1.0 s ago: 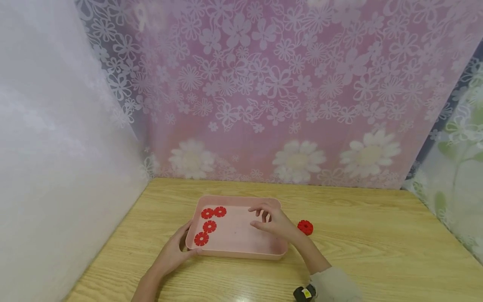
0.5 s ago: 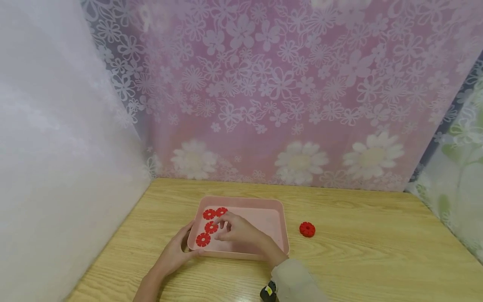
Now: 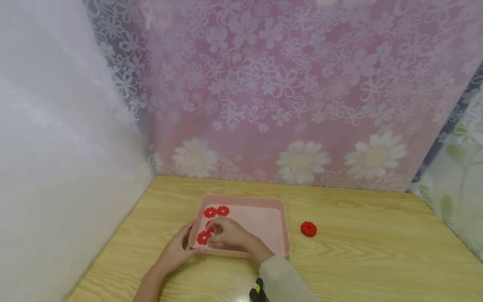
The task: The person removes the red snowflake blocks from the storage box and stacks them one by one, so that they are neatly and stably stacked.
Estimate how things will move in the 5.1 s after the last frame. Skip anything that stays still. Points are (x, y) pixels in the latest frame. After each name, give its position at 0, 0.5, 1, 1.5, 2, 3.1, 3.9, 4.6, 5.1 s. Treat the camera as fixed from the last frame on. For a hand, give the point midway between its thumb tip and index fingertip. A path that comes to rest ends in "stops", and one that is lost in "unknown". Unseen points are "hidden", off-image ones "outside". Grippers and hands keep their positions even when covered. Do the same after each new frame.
red snowflake block: (204, 238) (204, 238) (204, 238) (205, 238) (209, 236) (242, 220) (273, 217) (300, 217) (310, 219)
right hand: (213, 236) (213, 237) (213, 238) (214, 238) (218, 235) (250, 222) (282, 219) (308, 219) (318, 221)

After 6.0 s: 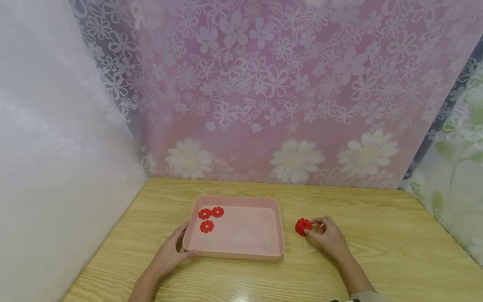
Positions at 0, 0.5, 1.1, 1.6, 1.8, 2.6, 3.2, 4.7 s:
right hand: (312, 226) (311, 227) (312, 227) (314, 222) (310, 219) (251, 214) (216, 221) (216, 227)

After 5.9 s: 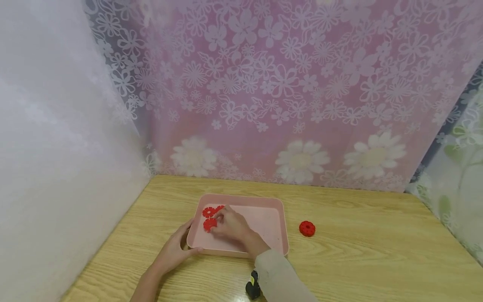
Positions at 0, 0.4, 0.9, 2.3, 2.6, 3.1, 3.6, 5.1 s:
red snowflake block: (211, 225) (213, 222) (227, 218) (299, 214) (306, 217) (309, 224) stops
right hand: (218, 225) (221, 223) (236, 218) (307, 217) (314, 220) (317, 225) stops

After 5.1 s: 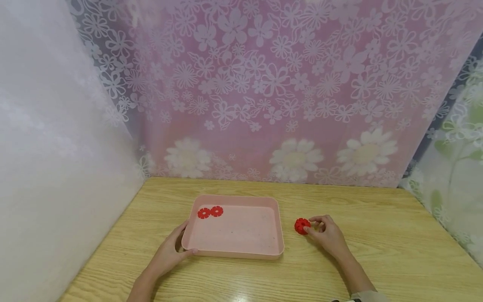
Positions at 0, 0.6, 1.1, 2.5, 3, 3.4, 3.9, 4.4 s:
red snowflake block: (217, 211) (217, 211) (217, 211) (217, 210) (218, 211) (217, 210) (218, 206) (230, 208)
right hand: (311, 224) (299, 212) (258, 208) (225, 210) (226, 212) (226, 211) (226, 208) (238, 210)

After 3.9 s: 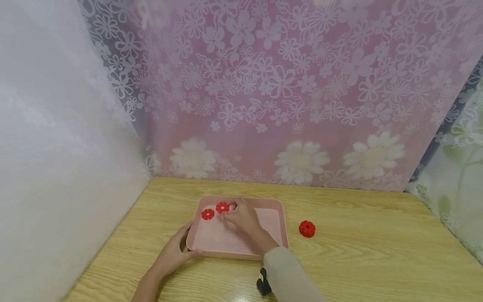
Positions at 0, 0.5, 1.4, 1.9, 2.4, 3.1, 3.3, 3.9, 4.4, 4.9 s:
red snowflake block: (223, 207) (234, 210) (270, 212) (292, 212) (307, 216) (310, 224) stops
right hand: (231, 210) (242, 212) (278, 215) (301, 216) (315, 219) (318, 225) stops

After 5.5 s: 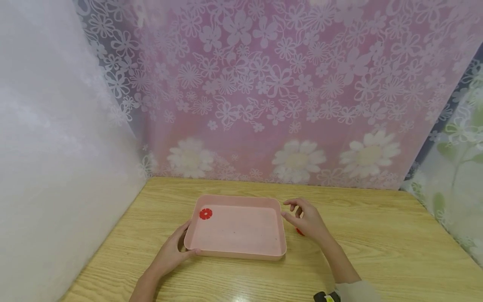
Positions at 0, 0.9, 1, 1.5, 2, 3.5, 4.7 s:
red snowflake block: (206, 214) (206, 214) (206, 214) (206, 214) (206, 213) (207, 216) (218, 215)
right hand: (287, 209) (216, 207) (212, 208) (211, 212) (214, 214) (213, 216) (224, 216)

